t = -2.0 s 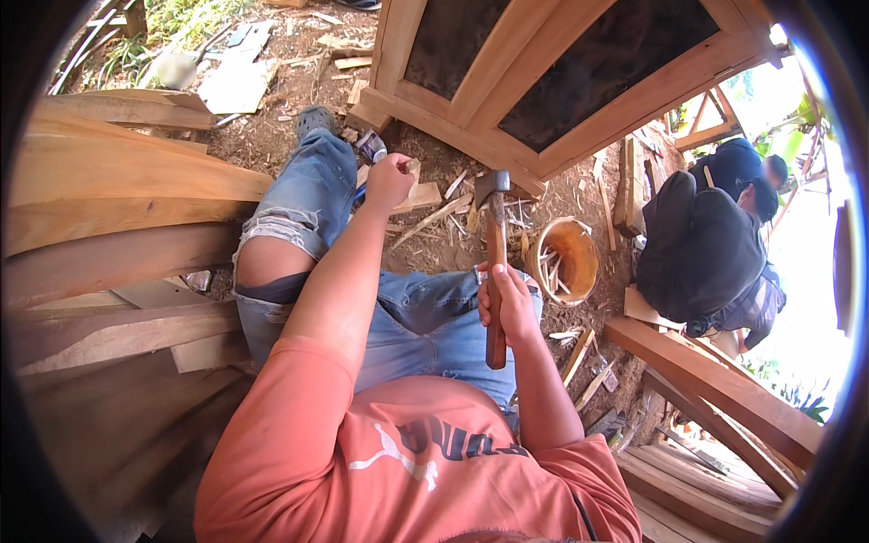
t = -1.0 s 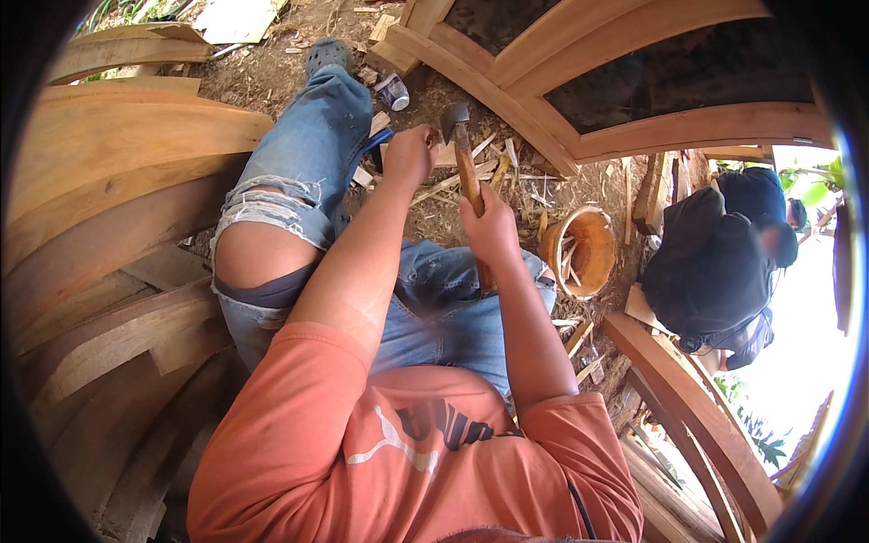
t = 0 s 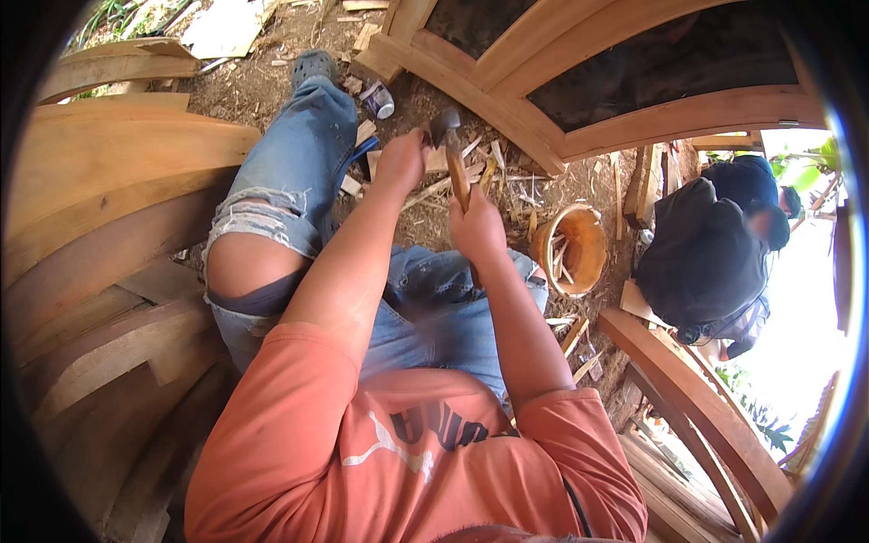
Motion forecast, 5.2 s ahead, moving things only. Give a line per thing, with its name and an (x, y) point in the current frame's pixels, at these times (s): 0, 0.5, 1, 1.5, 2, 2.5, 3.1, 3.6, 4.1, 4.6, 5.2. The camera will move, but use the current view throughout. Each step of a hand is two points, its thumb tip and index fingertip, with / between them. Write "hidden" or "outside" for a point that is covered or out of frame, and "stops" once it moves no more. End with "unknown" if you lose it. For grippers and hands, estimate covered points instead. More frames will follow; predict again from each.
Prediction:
hatchet with wooden handle: (458, 176) (455, 180) (455, 172) (459, 172) (458, 168) (463, 167) (458, 171) (457, 169) (456, 171) (441, 176) (425, 149)
left hand: (427, 147)/(423, 139) (424, 147)/(422, 138) (425, 143)/(422, 136) (429, 142)/(427, 132) (411, 134)/(414, 122) (395, 129)/(393, 124) (428, 142)/(425, 133) (430, 141)/(426, 133) (423, 138)/(423, 132) (502, 50)/(477, 53) (431, 146)/(431, 170)
right hand: (453, 203)/(467, 201) (453, 200)/(466, 201) (453, 198)/(466, 200) (458, 192)/(471, 194) (454, 191)/(468, 194) (458, 191)/(470, 193) (452, 194)/(466, 200) (453, 190)/(466, 194) (450, 194)/(463, 197) (435, 199)/(450, 202) (415, 201)/(435, 187)

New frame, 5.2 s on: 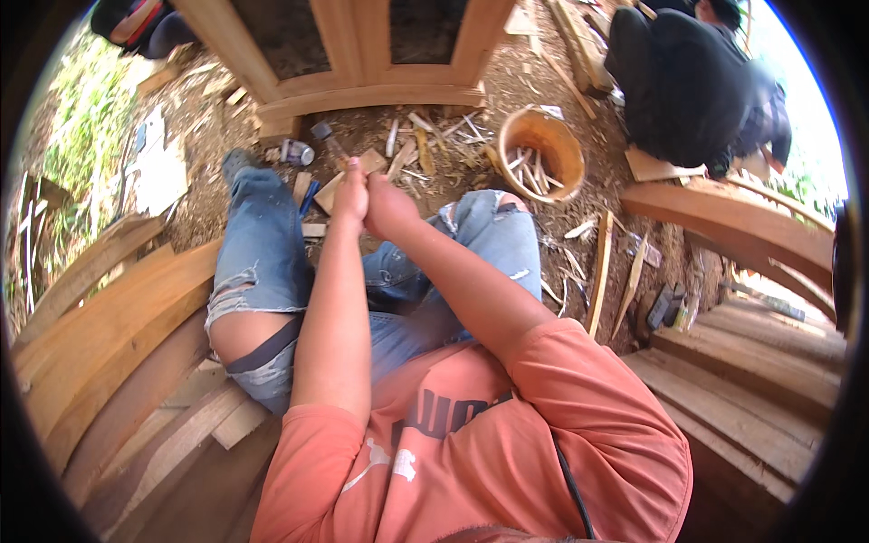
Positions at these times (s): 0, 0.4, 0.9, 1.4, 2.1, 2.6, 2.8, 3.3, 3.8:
hatchet with wooden handle: (348, 164) (358, 198) (373, 196) (378, 189) (385, 199) (374, 190) (368, 194) (366, 194) (376, 200)
long wooden stick: (599, 274) (599, 274) (606, 286) (448, 156) (377, 161) (362, 131) (373, 153) (351, 133) (356, 167)
left hand: (352, 159)/(370, 175) (342, 166)/(357, 184) (363, 164)/(376, 180) (369, 162)/(384, 180) (381, 162)/(389, 181) (375, 175)/(382, 185) stops
right hand: (362, 209)/(374, 188) (558, 244)/(575, 235) (589, 316)/(592, 324) (526, 241)/(541, 225) (451, 202)/(475, 202) (445, 198)/(470, 198) (443, 197)/(468, 197) (431, 201)/(454, 197) (431, 202)/(455, 199)

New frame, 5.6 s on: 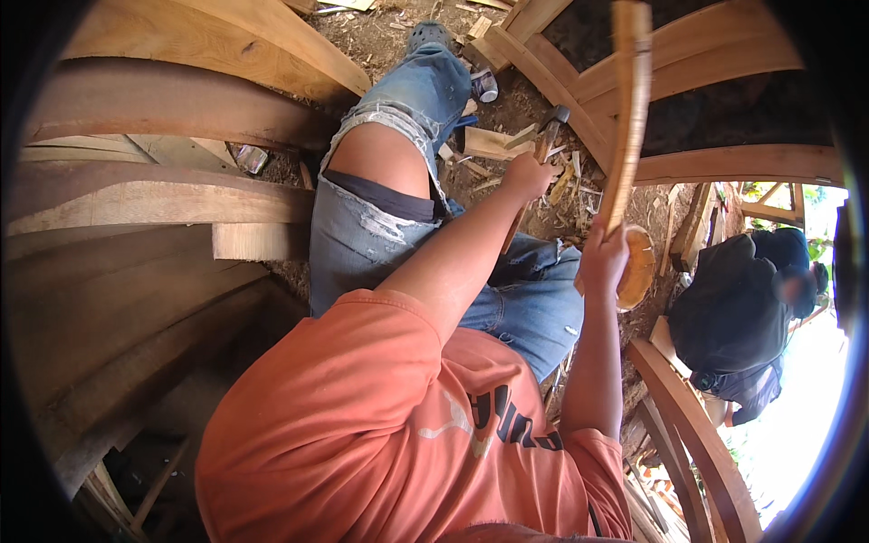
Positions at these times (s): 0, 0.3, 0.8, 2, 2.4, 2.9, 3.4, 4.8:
long wooden stick: (627, 143) (613, 143) (597, 127) (597, 146) (635, 152) (592, 147) (609, 150) (642, 163)

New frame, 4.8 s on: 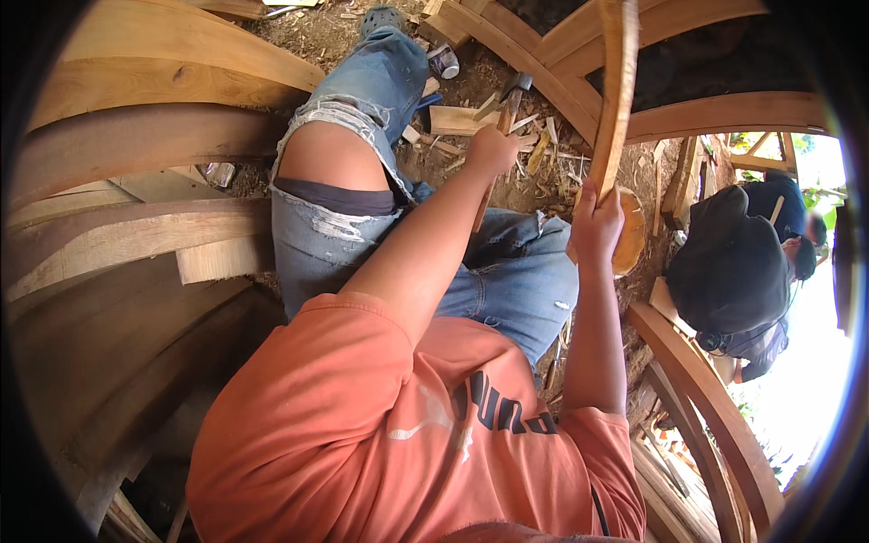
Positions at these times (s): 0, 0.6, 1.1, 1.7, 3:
hatchet with wooden handle: (498, 144) (498, 143) (472, 162) (488, 96) (442, 22)
long wooden stick: (614, 119) (607, 115) (704, 181) (579, 363) (614, 261)
small piece of wood: (487, 107) (491, 109) (495, 151) (495, 151) (500, 135)
left hand: (514, 139)/(502, 146) (512, 141)/(502, 150) (483, 160)/(475, 164) (511, 109)/(491, 109) (453, 38)/(425, 20)
right hand: (582, 183)/(584, 198) (578, 185)/(582, 199) (655, 254)/(648, 255) (545, 377)/(542, 388) (492, 156)/(500, 151)

